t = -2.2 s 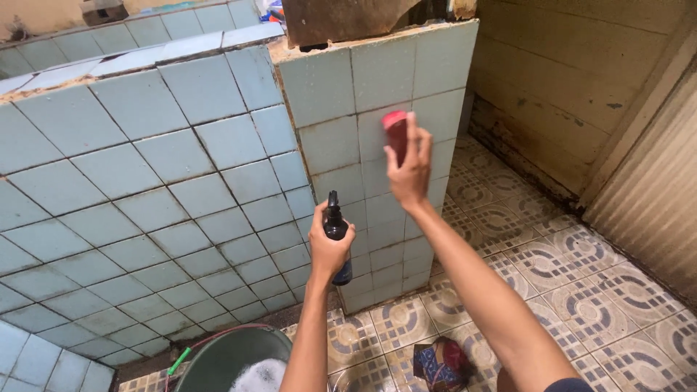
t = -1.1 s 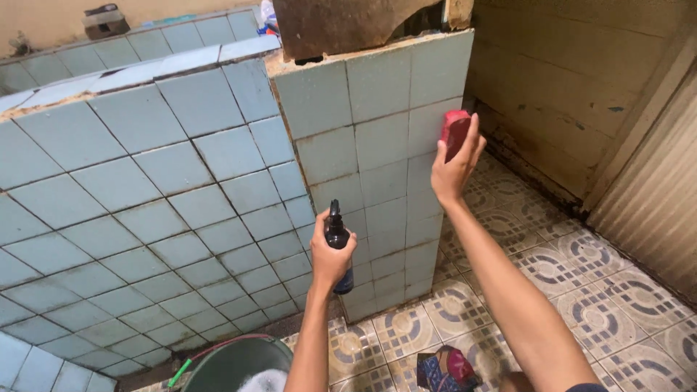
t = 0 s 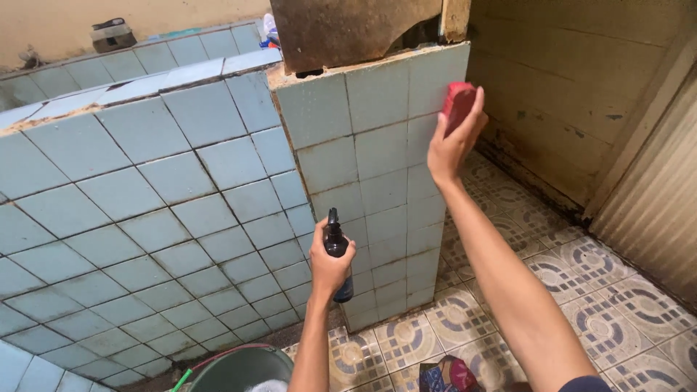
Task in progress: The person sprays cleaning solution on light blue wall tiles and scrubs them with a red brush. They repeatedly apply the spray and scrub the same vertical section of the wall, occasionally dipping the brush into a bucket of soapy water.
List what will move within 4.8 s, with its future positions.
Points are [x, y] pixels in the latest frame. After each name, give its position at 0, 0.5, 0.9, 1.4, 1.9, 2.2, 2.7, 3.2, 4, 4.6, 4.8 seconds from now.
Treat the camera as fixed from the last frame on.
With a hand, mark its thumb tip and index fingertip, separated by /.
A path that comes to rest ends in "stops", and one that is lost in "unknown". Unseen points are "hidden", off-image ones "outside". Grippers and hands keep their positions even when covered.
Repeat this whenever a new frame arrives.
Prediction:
black and blue spray bottle: [339, 254] [335, 252] [336, 249] [344, 182] [381, 206] [403, 211] [386, 212] [315, 239] [443, 229] [369, 233] [339, 250]
red scrub brush: [457, 108] [305, 128] [414, 112] [437, 128] [481, 183] [490, 216] [479, 221] [474, 225] [496, 230] [487, 226] [483, 225]
left hand: [354, 245]/[338, 220] [351, 243]/[333, 220] [353, 242]/[336, 217] [364, 175]/[350, 144] [399, 208]/[397, 175] [419, 217]/[419, 188] [401, 218]/[400, 192] [332, 237]/[326, 214] [460, 236]/[455, 208] [382, 237]/[374, 210] [354, 250]/[344, 229]
right hand: [445, 112]/[481, 87] [304, 146]/[293, 120] [407, 124]/[418, 93] [427, 136]/[447, 110] [473, 183]/[508, 164] [481, 218]/[514, 200] [470, 222]/[499, 204] [465, 228]/[494, 208] [488, 229]/[522, 218] [478, 227]/[511, 213] [475, 227]/[507, 212]

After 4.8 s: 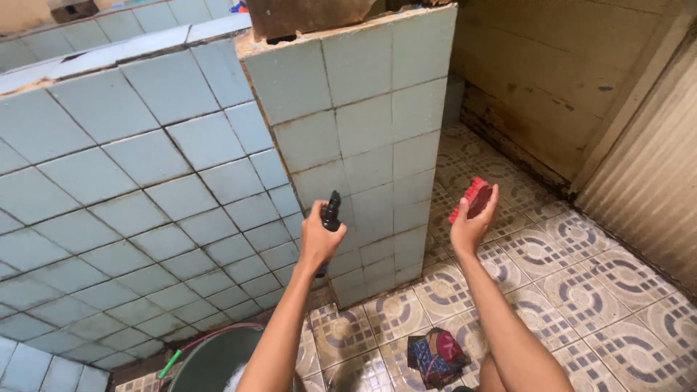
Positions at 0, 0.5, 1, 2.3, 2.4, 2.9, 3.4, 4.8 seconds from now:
black and blue spray bottle: [327, 229] [324, 249] [336, 261] [311, 256] [305, 258] [300, 257] stops
red scrub brush: [472, 200] [463, 184] [425, 161] [349, 178] [330, 205] [289, 105] [323, 223] [316, 193]
left hand: [341, 229]/[331, 208] [341, 247]/[324, 221] [353, 259]/[340, 231] [325, 249]/[310, 224] [320, 249]/[305, 224] [313, 245]/[299, 226] stops
right hand: [464, 203]/[496, 187] [450, 190]/[484, 170] [409, 167]/[439, 147] [357, 194]/[353, 166] [339, 212]/[323, 201] [304, 108]/[276, 91] [327, 230]/[310, 230] [325, 195]/[303, 195]

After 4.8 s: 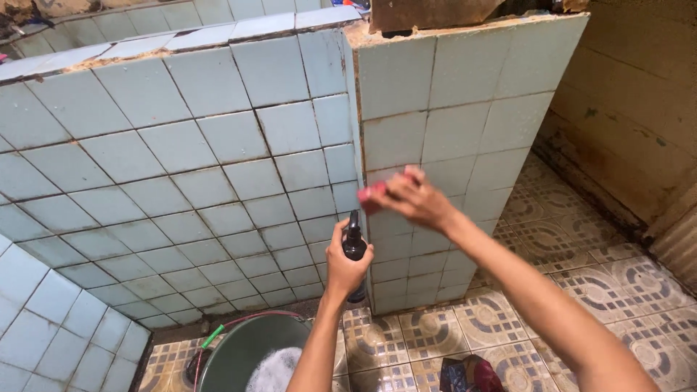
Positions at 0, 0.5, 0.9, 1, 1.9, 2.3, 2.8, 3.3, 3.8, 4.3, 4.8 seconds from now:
black and blue spray bottle: [355, 255] [358, 256] [362, 257] [363, 255] [368, 255] [367, 255] [370, 255] [371, 258] [376, 258] [380, 257] [392, 256]
red scrub brush: [383, 193] [392, 88] [404, 185] [443, 172] [358, 82] [541, 31] [389, 59] [558, 33] [444, 56] [559, 21] [437, 58]
left hand: [372, 249]/[356, 222] [374, 247]/[360, 223] [378, 251]/[364, 224] [381, 252]/[367, 224] [382, 248]/[370, 224] [383, 248]/[371, 224] [385, 248]/[375, 224] [387, 251]/[376, 227] [394, 252]/[383, 226] [397, 252]/[387, 225] [410, 251]/[400, 225]
right hand: [391, 196]/[370, 193] [405, 102]/[400, 66] [412, 198]/[406, 176] [446, 187]/[452, 160] [347, 97]/[373, 61] [520, 36]/[553, 25] [379, 80]/[403, 42] [541, 41]/[575, 27] [435, 68]/[465, 36] [539, 32]/[577, 16] [429, 72]/[459, 40]

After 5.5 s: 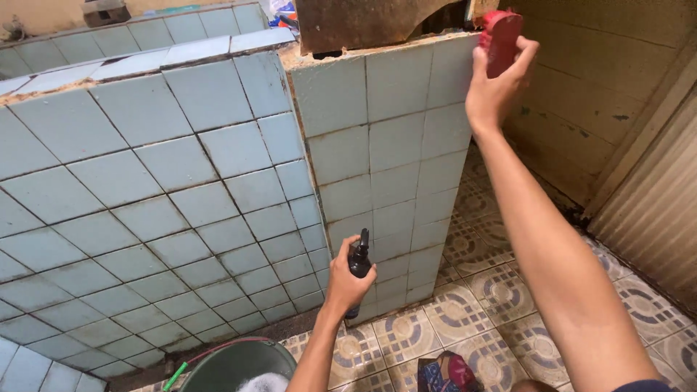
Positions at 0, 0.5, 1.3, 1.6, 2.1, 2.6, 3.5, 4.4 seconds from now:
black and blue spray bottle: [357, 272] [362, 273] [360, 273] [357, 275] [361, 275] [362, 277] [350, 279] [224, 358]
red scrub brush: [500, 44] [334, 93] [449, 73] [469, 135] [468, 132] [486, 65] [409, 244] [295, 302]
left hand: [375, 267]/[364, 240] [379, 267]/[369, 240] [376, 268]/[367, 241] [374, 274]/[364, 243] [377, 275]/[369, 246] [377, 271]/[369, 245] [366, 279]/[354, 249] [242, 342]/[221, 317]
right hand: [482, 50]/[508, 46] [334, 108]/[345, 73] [433, 80]/[466, 69] [449, 139]/[480, 131] [450, 136]/[476, 129] [469, 71]/[498, 61] [417, 228]/[407, 241] [297, 284]/[281, 293]

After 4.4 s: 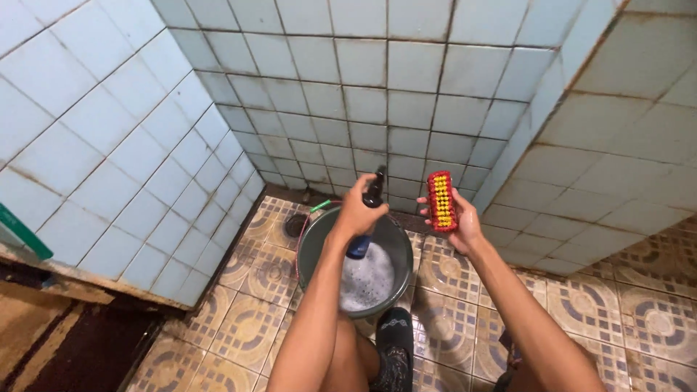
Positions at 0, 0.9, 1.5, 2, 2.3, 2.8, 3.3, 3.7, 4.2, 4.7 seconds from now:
black and blue spray bottle: [368, 212] [375, 229] [386, 238] [380, 222] [386, 227] [381, 219] [329, 207] [313, 224] [317, 232] [316, 230]
red scrub brush: [441, 201] [418, 199] [433, 189] [414, 204] [426, 197] [424, 198] [359, 236] [352, 250] [370, 271] [347, 267]
left hand: [387, 208]/[378, 180] [398, 229]/[398, 204] [409, 242]/[408, 218] [405, 219]/[399, 194] [411, 229]/[410, 204] [408, 221]/[401, 188] [344, 201]/[327, 177] [326, 217]/[311, 200] [327, 224]/[314, 211] [326, 223]/[311, 206]
right hand: [453, 187]/[430, 187] [428, 183]/[410, 186] [446, 176]/[425, 174] [426, 190]/[409, 191] [437, 185]/[421, 186] [436, 184]/[419, 186] [355, 236]/[357, 219] [361, 254]/[355, 244] [365, 262]/[361, 265] [351, 273]/[351, 259]

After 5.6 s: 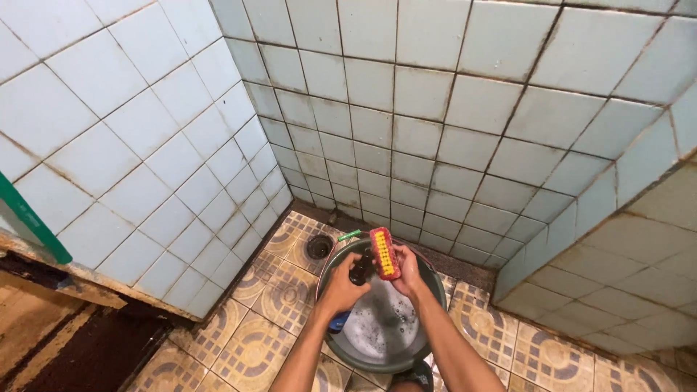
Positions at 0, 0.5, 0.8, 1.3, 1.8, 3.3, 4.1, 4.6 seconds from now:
black and blue spray bottle: [352, 289] [353, 296] [356, 294] [400, 247] [570, 271] [559, 275] [552, 277] [550, 276]
red scrub brush: [383, 253] [381, 248] [382, 246] [557, 256] outside outside outside outside
left hand: [369, 287]/[367, 262] [372, 301]/[369, 277] [372, 296]/[372, 269] [419, 250]/[409, 214] [600, 280]/[599, 235] [587, 281]/[577, 241] [578, 283]/[570, 243] [578, 284]/[570, 244]
right hand: [393, 245]/[382, 249] [390, 239]/[375, 238] [390, 239]/[377, 237] [558, 254]/[588, 233] outside outside outside outside

